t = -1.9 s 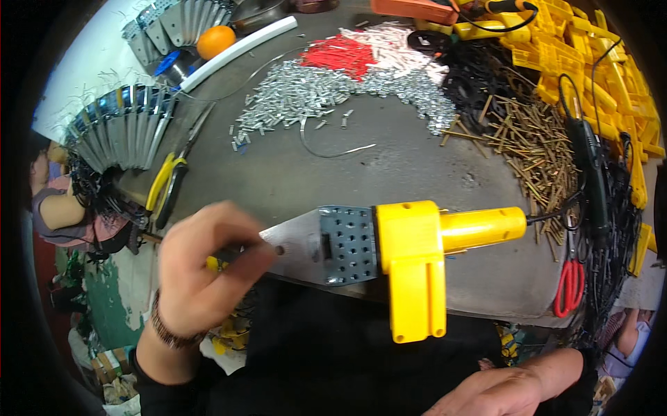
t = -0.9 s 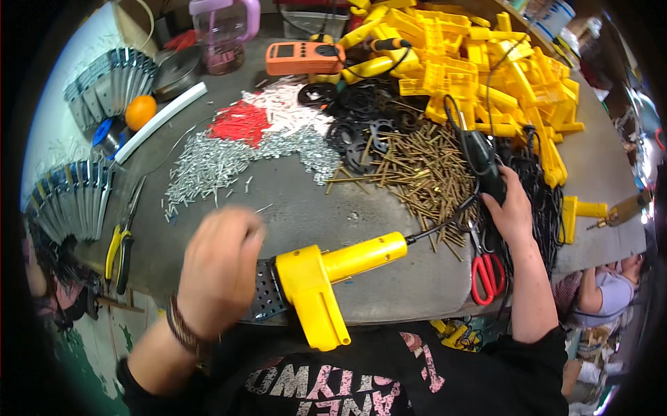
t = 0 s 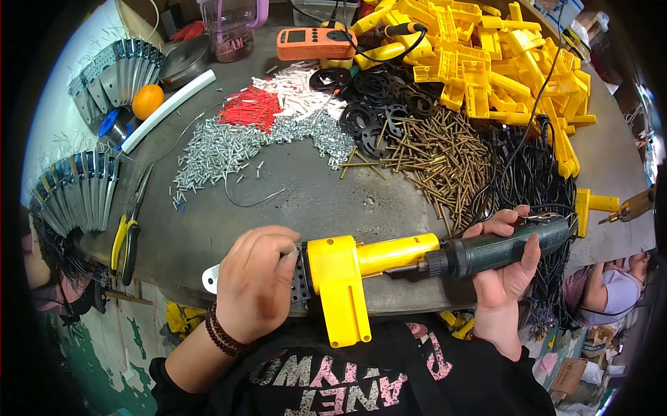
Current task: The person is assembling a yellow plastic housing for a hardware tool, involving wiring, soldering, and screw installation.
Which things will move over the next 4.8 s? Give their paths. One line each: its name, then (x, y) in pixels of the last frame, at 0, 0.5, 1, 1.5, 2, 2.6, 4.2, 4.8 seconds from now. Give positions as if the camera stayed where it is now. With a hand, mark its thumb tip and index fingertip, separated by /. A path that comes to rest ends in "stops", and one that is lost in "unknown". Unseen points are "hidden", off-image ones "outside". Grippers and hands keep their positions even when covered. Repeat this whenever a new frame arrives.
dark green electric screwdriver: (494, 251) (479, 251) (473, 249) (475, 248) (471, 249) (471, 254) (468, 261) (467, 259)
left hand: (289, 257)/(290, 251) (295, 261)/(293, 252) (293, 260)/(292, 254) (290, 240)/(289, 239) (308, 294)/(326, 234) (309, 295)/(324, 245) (298, 302)/(286, 295) (298, 297)/(287, 291)
right hand: (538, 242)/(528, 207) (528, 246)/(518, 208) (525, 243)/(514, 215) (523, 250)/(516, 210) (519, 256)/(515, 218) (518, 271)/(517, 238) (521, 268)/(512, 221) (513, 274)/(510, 226)

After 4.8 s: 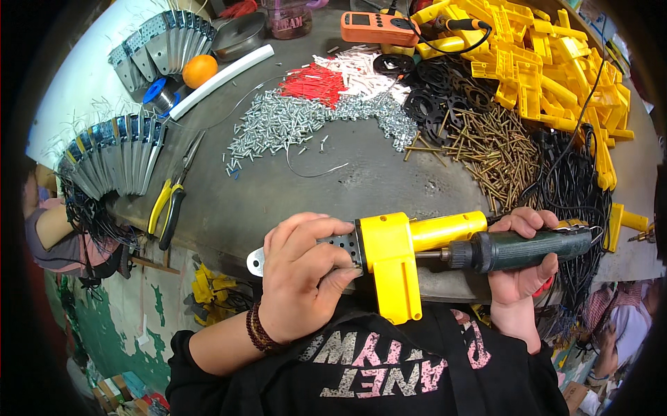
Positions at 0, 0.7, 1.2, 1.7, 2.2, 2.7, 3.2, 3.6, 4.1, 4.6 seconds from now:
dark green electric screwdriver: (518, 250) (518, 252) (517, 253) (530, 227) (521, 216) (522, 212) (511, 208) (507, 207) (509, 212) (506, 200)
left hand: (350, 274)/(342, 266) (353, 279)/(346, 264) (355, 275)/(346, 269) (351, 274)/(341, 247) (350, 275)/(344, 219) (359, 279)/(367, 217) (360, 277)/(369, 229) (355, 279)/(369, 228) (352, 286)/(372, 231) (353, 278)/(367, 227)
right hand: (554, 270)/(555, 225) (551, 275)/(552, 231) (551, 279)/(554, 236) (570, 240)/(570, 194) (561, 222)/(552, 195) (558, 221)/(555, 176) (543, 213)/(540, 184) (543, 209)/(536, 183) (547, 218)/(541, 191) (543, 203)/(531, 159)

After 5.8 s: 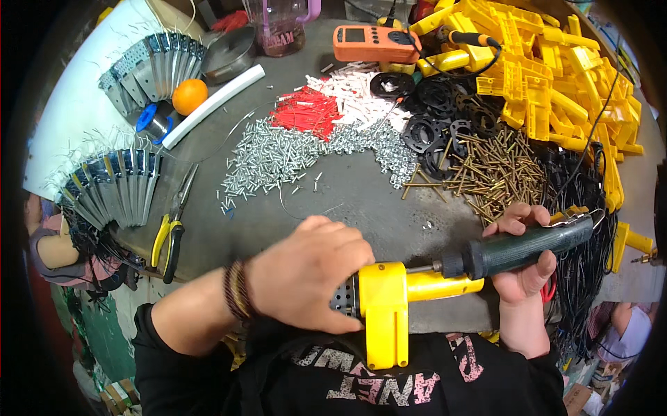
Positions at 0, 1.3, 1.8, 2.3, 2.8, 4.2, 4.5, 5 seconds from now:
yellow pipe welding tool with cord: (384, 293) (382, 291) (382, 288) (381, 290) (373, 290) (264, 202) (208, 348) (231, 333)
dark green electric screwdriver: (516, 250) (507, 261) (505, 256) (504, 257) (561, 250) (602, 188) stops
left hand: (352, 305)/(362, 264) (339, 287)/(332, 281) (339, 284)/(334, 276) (339, 286)/(337, 280) (337, 321)/(327, 275) (266, 278)/(208, 229) (223, 386)/(123, 293) (169, 347)/(179, 350)
right hand: (548, 264)/(544, 206) (558, 262)/(549, 211) (553, 264)/(550, 218) (553, 265)/(550, 217) (616, 231)/(590, 197) (398, 21)/(396, 13) (299, 147)/(272, 122) (498, 121)/(501, 111)

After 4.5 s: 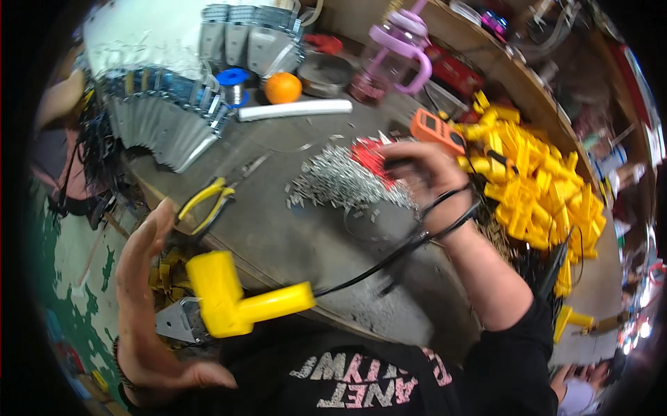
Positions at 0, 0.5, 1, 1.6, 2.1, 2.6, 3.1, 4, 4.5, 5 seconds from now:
yellow pipe welding tool with cord: (227, 310) (197, 310) hidden hidden hidden hidden hidden hidden hidden hidden
metal heating plate with wires: hidden hidden hidden (265, 134) (337, 270) (369, 287) (367, 293) stops
black plastic ring: hidden hidden hidden (461, 316) (453, 289) (428, 298) (406, 316) stops
left hand: (253, 350)/(202, 209) (125, 293)/(133, 301) (195, 340)/(188, 318) (246, 179)/(234, 175) (406, 295)/(409, 271) (410, 313)/(429, 278) (400, 327)/(418, 294) stops
right hand: (405, 185)/(398, 160) (495, 221)/(500, 214) (507, 249)/(511, 244) (459, 332)/(464, 326) (459, 296)/(454, 289) (419, 319)/(423, 309) (426, 324)/(428, 316) (506, 151)/(511, 127) (565, 184)/(570, 178) (506, 143)/(504, 122)

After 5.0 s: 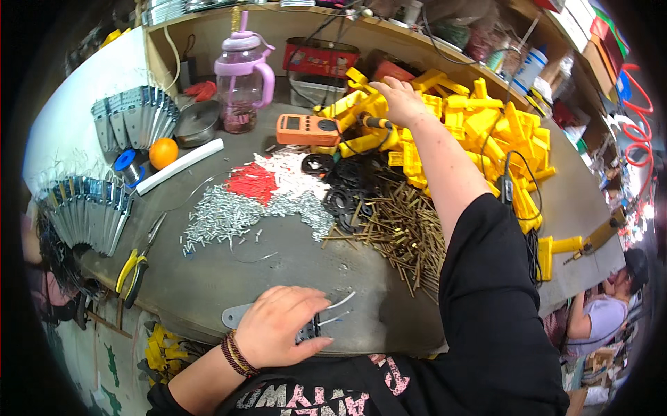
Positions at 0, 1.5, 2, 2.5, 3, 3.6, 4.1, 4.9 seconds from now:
metal heating plate with wires: (266, 318) (261, 321) (263, 322) (261, 318) (220, 318) stops
yellow plastic housing half: hidden hidden hidden hidden (280, 289) (296, 320) (295, 320) (287, 317)
long brass screw: hidden hidden hidden hidden hidden hidden (342, 312) (375, 339)
left hand: (327, 339)/(325, 304) (330, 342)/(328, 307) (331, 344)/(329, 310) (332, 345)/(332, 302) (249, 290)/(245, 249) (278, 333)/(273, 289) (286, 327)/(282, 288) (287, 345)/(281, 301)
right hand: (387, 104)/(376, 85) (359, 114)/(332, 84) (384, 83)/(354, 61) (495, 105)/(482, 83) (405, 280)/(417, 272) (398, 281)/(406, 278) (370, 309)/(359, 299) (355, 345)/(356, 334)

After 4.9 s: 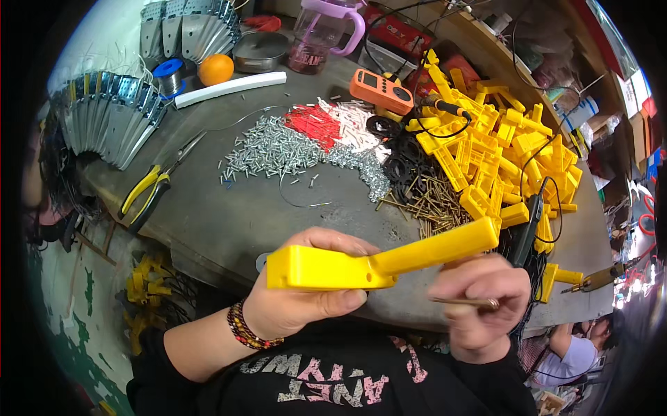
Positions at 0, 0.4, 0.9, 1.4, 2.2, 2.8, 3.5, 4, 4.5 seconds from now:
dark green electric screwdriver: (526, 234) (526, 234) (526, 234) (526, 234) (557, 241) (476, 297) (472, 300) (470, 299) (466, 296)
metal heating plate with wires: (265, 262) (265, 262) (265, 262) (298, 277) (286, 274) (285, 274) (284, 274) (293, 274) (293, 274)
black plastic ring: hidden hidden hidden (352, 284) hidden hidden hidden hidden (331, 280)
yellow plastic housing half: (360, 270) (369, 286) (387, 288) (377, 278) (361, 283) (366, 281) (365, 283) (355, 274) (355, 274)
long brass screw: (464, 302) (419, 290) (407, 293) (400, 295) hidden hidden hidden hidden hidden
left hand: (353, 303)/(353, 251) (383, 313)/(385, 266) (402, 303)/(392, 239) (354, 312)/(362, 249) (375, 309)/(380, 274) (377, 306)/(386, 270) (376, 303)/(387, 268) (379, 289)/(386, 254) (322, 160)/(322, 160)
right hand: (433, 308)/(454, 294) (404, 304)/(429, 281) (443, 290)/(428, 275) (413, 294)/(408, 271) (541, 243)/(558, 229) (518, 297)/(513, 269) (511, 303)/(508, 271) (506, 309)/(497, 272) (497, 307)/(494, 266)

